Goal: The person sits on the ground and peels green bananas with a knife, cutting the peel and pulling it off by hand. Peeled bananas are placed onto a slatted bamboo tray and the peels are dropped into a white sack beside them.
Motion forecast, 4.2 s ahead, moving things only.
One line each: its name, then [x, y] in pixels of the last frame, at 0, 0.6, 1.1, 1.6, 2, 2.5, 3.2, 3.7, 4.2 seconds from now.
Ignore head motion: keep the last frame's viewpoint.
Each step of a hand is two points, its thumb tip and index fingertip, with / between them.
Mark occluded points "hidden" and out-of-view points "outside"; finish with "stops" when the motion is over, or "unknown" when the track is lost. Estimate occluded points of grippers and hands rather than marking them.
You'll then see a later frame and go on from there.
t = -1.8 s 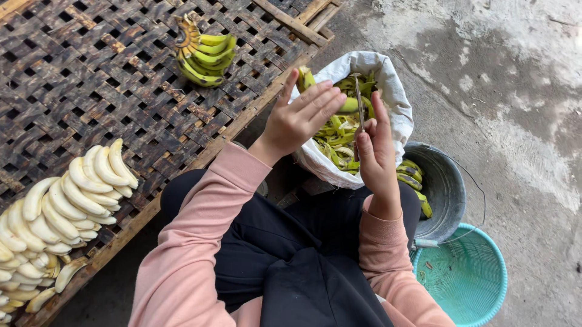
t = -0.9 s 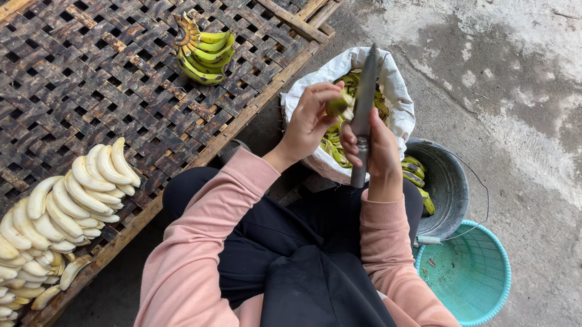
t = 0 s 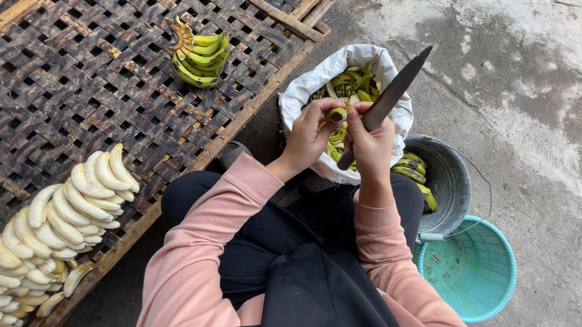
kitchen knife: [386, 104] [372, 96] [400, 112] [359, 101] [425, 88] [343, 104] [389, 96] [382, 102] [393, 103]
banana: [336, 116] [325, 109] [302, 92] [310, 95] [333, 127] [316, 92] [321, 112] [336, 108] [335, 107]
left hand: [337, 119]/[338, 103] [328, 111]/[326, 90] [292, 86]/[288, 78] [310, 94]/[307, 85] [324, 123]/[340, 105] [317, 104]/[319, 85] [320, 112]/[331, 108] [315, 99]/[327, 95] [335, 116]/[339, 91]
right hand: [352, 111]/[352, 109] [339, 117]/[352, 95] [376, 105]/[372, 103] [331, 117]/[333, 106] [399, 91]/[398, 90] [330, 122]/[333, 111] [363, 102]/[365, 95] [349, 105]/[354, 97] [355, 111]/[360, 97]

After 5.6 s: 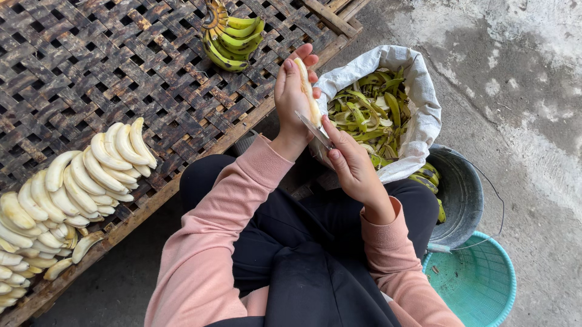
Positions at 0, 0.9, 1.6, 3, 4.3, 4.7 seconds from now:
kitchen knife: [318, 134] [335, 113] [407, 88] [403, 103] [395, 104] [412, 110]
banana: [307, 93] [336, 123] [196, 93] hidden hidden hidden
banana: hidden hidden hidden outside [349, 106] [323, 86]
left hand: [287, 61]/[307, 47] [321, 91]/[339, 89] [203, 87]/[202, 75] outside [348, 113]/[350, 92] [320, 85]/[324, 74]
right hand: [329, 151]/[325, 118] [338, 131]/[339, 101] [403, 109]/[433, 80] [397, 119]/[417, 92] [374, 112]/[382, 95] [388, 106]/[387, 103]

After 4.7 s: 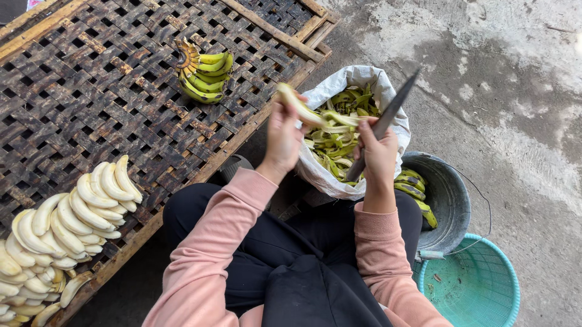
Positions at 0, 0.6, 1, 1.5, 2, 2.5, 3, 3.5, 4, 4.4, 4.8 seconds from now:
kitchen knife: [385, 122] [366, 120] [383, 125] [416, 117] [373, 123] [335, 137] [292, 153] [294, 141] [301, 121] [337, 104] [352, 95]
banana: [298, 107] [328, 142] [293, 105] [334, 119] [318, 117] [299, 122] [280, 118] [297, 133] [309, 143] [290, 119] [256, 94]
left hand: [295, 107]/[298, 96] [330, 135]/[330, 125] [274, 104]/[275, 95] [321, 136]/[329, 126] [298, 99]/[290, 70] [283, 101]/[295, 94] [253, 88]/[266, 78] [273, 101]/[287, 100] [297, 117]/[310, 111] [289, 109]/[286, 96] [237, 68]/[254, 62]
right hand: [362, 120]/[361, 117] [343, 127]/[341, 126] [357, 126]/[368, 109] [392, 116]/[389, 115] [357, 129]/[363, 113] [317, 154]/[321, 122] [305, 168]/[298, 138] [309, 158]/[305, 128] [316, 146]/[312, 119] [339, 128]/[352, 94] [351, 118]/[364, 91]

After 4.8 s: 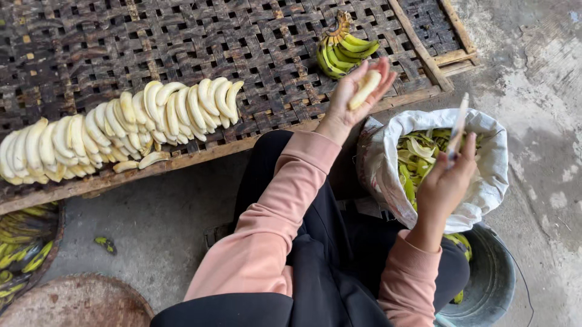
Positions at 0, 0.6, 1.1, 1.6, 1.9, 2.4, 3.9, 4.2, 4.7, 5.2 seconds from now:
kitchen knife: [457, 134] [473, 148] [463, 155] [455, 152] [446, 156] [444, 165] [452, 156] [461, 166] [495, 190] [507, 191]
banana: hidden hidden hidden [329, 26] [425, 116] [418, 140] [416, 158] [408, 162] [382, 107] [421, 145]
left hand: [363, 59]/[380, 61] [162, 63]/[143, 54] [371, 58]/[365, 36] [322, 8]/[337, 13] [427, 128]/[447, 117] [415, 152]/[434, 145] [417, 163]/[422, 154] [419, 153]/[422, 145] [363, 93]/[374, 97] [407, 154]/[419, 142]
right hand: [442, 154]/[472, 136] [461, 167]/[487, 152] [453, 173]/[476, 159] [444, 171]/[467, 154] [438, 176]/[465, 155] [449, 170]/[440, 157] [425, 156]/[432, 151] [439, 155]/[434, 155] [467, 168]/[470, 162] [489, 174]/[487, 169]

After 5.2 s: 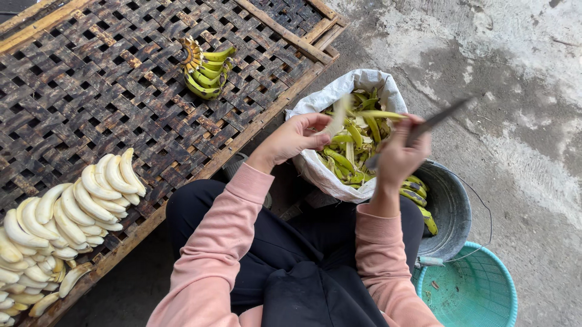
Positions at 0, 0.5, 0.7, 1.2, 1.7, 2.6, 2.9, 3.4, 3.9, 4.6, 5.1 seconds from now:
kitchen knife: [420, 129] [388, 132] [306, 143] [296, 148] [310, 132] [395, 104] [400, 103] [392, 121] [384, 122] [356, 143] [357, 140]
banana: [336, 121] [273, 101] [287, 117] [286, 113] [314, 141] [32, 175] hidden hidden hidden hidden hidden
banana: hidden hidden hidden hidden hidden hidden hidden hidden [194, 81] [325, 119] [310, 101]
left hand: [328, 135]/[334, 118] [254, 84]/[262, 71] [262, 92]/[275, 90] [262, 89]/[278, 85] [298, 112]/[309, 113] [50, 172]/[33, 166] outside [216, 97]/[218, 73] [162, 56]/[192, 58] [332, 131]/[345, 120] [310, 108]/[314, 89]
right hand: [400, 120]/[397, 117] [381, 125]/[385, 109] [321, 160]/[320, 129] [311, 166]/[304, 136] [321, 152]/[316, 122] [392, 123]/[410, 106] [397, 126]/[421, 101] [391, 137]/[418, 108] [383, 138]/[408, 111] [360, 148]/[359, 122] [370, 127]/[351, 130]

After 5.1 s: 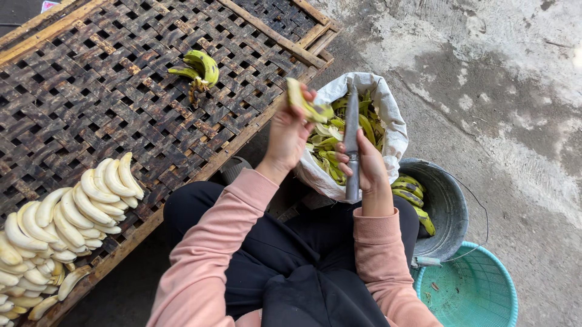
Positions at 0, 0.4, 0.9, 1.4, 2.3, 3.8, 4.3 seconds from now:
kitchen knife: [352, 141] [361, 126] [349, 126] [337, 127] [337, 127] [394, 131] [349, 123]
banana: [304, 104] [325, 122] [303, 114] [319, 125] [321, 123] [283, 111] [314, 127]
left hand: [304, 110]/[308, 92] [325, 132]/[325, 112] [293, 111]/[303, 97] [312, 120]/[323, 113] [322, 131]/[324, 110] [261, 103]/[270, 102] [305, 120]/[318, 114]
right hand: [364, 128]/[346, 131] [340, 135]/[347, 121] [358, 130]/[366, 117] [333, 144]/[332, 136] [339, 137]/[341, 134] [375, 123]/[375, 124] [337, 132]/[337, 128]

